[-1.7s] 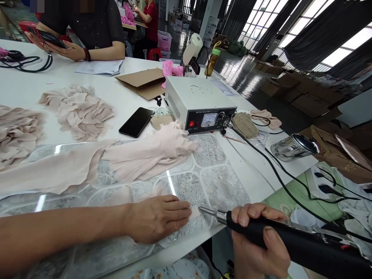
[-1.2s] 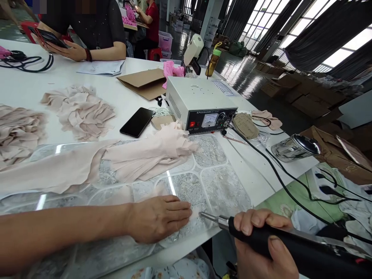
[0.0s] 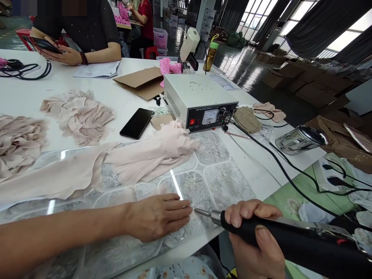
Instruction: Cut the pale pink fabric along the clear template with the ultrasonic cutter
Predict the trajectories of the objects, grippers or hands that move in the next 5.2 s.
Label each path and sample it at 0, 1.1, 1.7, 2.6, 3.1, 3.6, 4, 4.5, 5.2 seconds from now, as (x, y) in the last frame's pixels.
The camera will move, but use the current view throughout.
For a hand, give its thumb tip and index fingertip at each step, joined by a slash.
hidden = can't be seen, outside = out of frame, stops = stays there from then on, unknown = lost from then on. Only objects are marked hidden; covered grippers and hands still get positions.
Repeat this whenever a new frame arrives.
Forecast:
black handheld ultrasonic cutter: (294, 241) (311, 256) (327, 238) (344, 229) (340, 223) (339, 219) (338, 217) (330, 221) (318, 216)
pale pink fabric piece: (161, 192) (164, 193) (185, 211) (174, 213) (175, 209) (175, 205) (175, 205) (173, 207) (168, 209)
left hand: (179, 227)/(190, 221) (178, 228)/(191, 222) (183, 220)/(192, 215) (201, 207)/(210, 206) (198, 209)/(205, 200) (201, 203)/(209, 203) (199, 204)/(200, 199) (197, 206)/(199, 200) (199, 208)/(197, 202)
right hand: (261, 222)/(260, 221) (277, 236)/(272, 231) (283, 211)/(288, 207) (292, 203)/(291, 197) (295, 200)/(292, 193) (294, 198)/(291, 192) (295, 198)/(291, 191) (290, 202)/(290, 194) (287, 201)/(287, 193)

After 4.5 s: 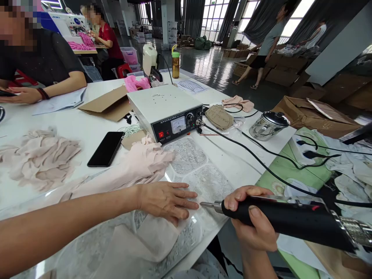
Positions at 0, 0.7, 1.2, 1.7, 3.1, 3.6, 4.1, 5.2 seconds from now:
black handheld ultrasonic cutter: (285, 218) (277, 214) (274, 212) (277, 210) (279, 213) (280, 210) (278, 209) (267, 217)
pale pink fabric piece: (151, 236) (147, 241) (147, 245) (145, 245) stops
left hand: (179, 227)/(180, 219) (180, 228)/(179, 222) (176, 229)/(176, 227) (178, 220)/(173, 228) (176, 224)/(170, 224) (175, 225)/(172, 226) (174, 224)/(173, 226) (172, 226)/(170, 223)
right hand: (251, 205)/(251, 195) (251, 203)/(250, 194) (250, 203)/(249, 194) (251, 201)/(250, 192) (250, 202)/(247, 192) (251, 199)/(248, 189) (251, 198)/(248, 189) (243, 210)/(238, 199)

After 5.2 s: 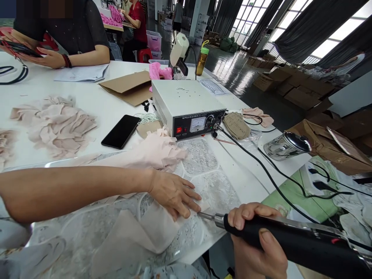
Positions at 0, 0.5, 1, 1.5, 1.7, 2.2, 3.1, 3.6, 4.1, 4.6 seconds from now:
black handheld ultrasonic cutter: (294, 242) (297, 242) (304, 244) (306, 241) (306, 241) (304, 242) (289, 237) (283, 236) (281, 235) (280, 244)
right hand: (265, 227)/(259, 214) (270, 230)/(265, 215) (268, 222)/(267, 211) (269, 221)/(268, 210) (268, 220)/(267, 210) (271, 222)/(266, 210) (256, 219)/(253, 211) (252, 220)/(249, 211) (249, 221)/(246, 216) (252, 229)/(247, 220)

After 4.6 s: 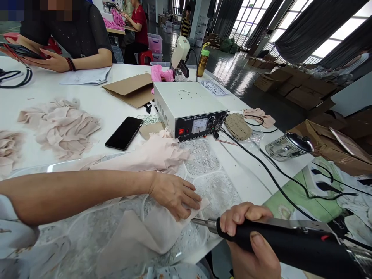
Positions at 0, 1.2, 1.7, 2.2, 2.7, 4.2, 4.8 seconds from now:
black handheld ultrasonic cutter: (285, 243) (278, 253) (275, 251) outside outside outside (309, 270)
pale pink fabric piece: (151, 232) (151, 232) (150, 231) (161, 234) (162, 244) (162, 245) (179, 237)
left hand: (183, 222)/(177, 218) (185, 223)/(178, 218) (184, 223)/(178, 218) (187, 235)/(191, 222) (172, 268)/(182, 254) (168, 257)/(178, 235) (175, 233)/(186, 222)
right hand: (257, 229)/(251, 221) (251, 242)/(244, 231) (245, 237)/(240, 231) (305, 261)/(294, 247) outside/(304, 270) (275, 270)/(269, 258) (273, 245)/(270, 233)

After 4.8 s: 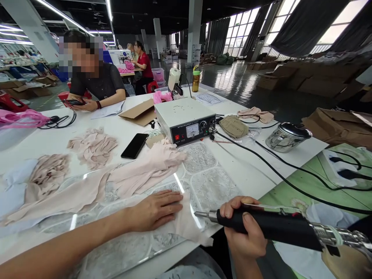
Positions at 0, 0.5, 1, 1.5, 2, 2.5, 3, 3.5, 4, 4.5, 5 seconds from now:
black handheld ultrasonic cutter: (274, 227) (266, 214) (248, 200) (242, 197) (242, 198) (242, 199) (242, 195) (241, 196) (243, 195) stops
left hand: (174, 218)/(184, 210) (173, 217)/(183, 207) (172, 209)/(181, 208) (175, 209)/(183, 208) (175, 208)/(189, 201) (177, 208)/(187, 206) (174, 208)/(190, 199) (176, 207)/(191, 200) (175, 208)/(190, 202) (176, 209)/(189, 206) (176, 210)/(189, 207)
right hand: (246, 212)/(245, 204) (240, 203)/(236, 194) (227, 190)/(225, 186) (226, 191)/(223, 186) (227, 194)/(223, 189) (228, 195)/(224, 189) (229, 191)/(226, 186) (227, 193)/(223, 186) (230, 191)/(227, 186) (232, 187)/(231, 183) (230, 188)/(229, 183)

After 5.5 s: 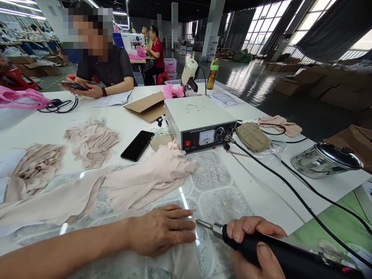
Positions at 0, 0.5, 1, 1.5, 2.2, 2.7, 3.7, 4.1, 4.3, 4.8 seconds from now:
black handheld ultrasonic cutter: (288, 256) (287, 257) outside outside outside outside outside outside stops
pale pink fabric piece: (178, 253) (178, 252) (180, 255) (178, 259) (180, 260) (180, 261) (181, 263) stops
left hand: (179, 242)/(198, 242) (179, 241)/(197, 241) (179, 232)/(199, 227) (183, 244)/(198, 240) (182, 255)/(193, 243) stops
right hand: (260, 237)/(261, 234) (257, 235)/(259, 234) (278, 268)/(269, 259) outside/(273, 269) (272, 256)/(270, 247) (269, 254)/(267, 245) (269, 261)/(270, 258) (262, 259)/(264, 261) stops

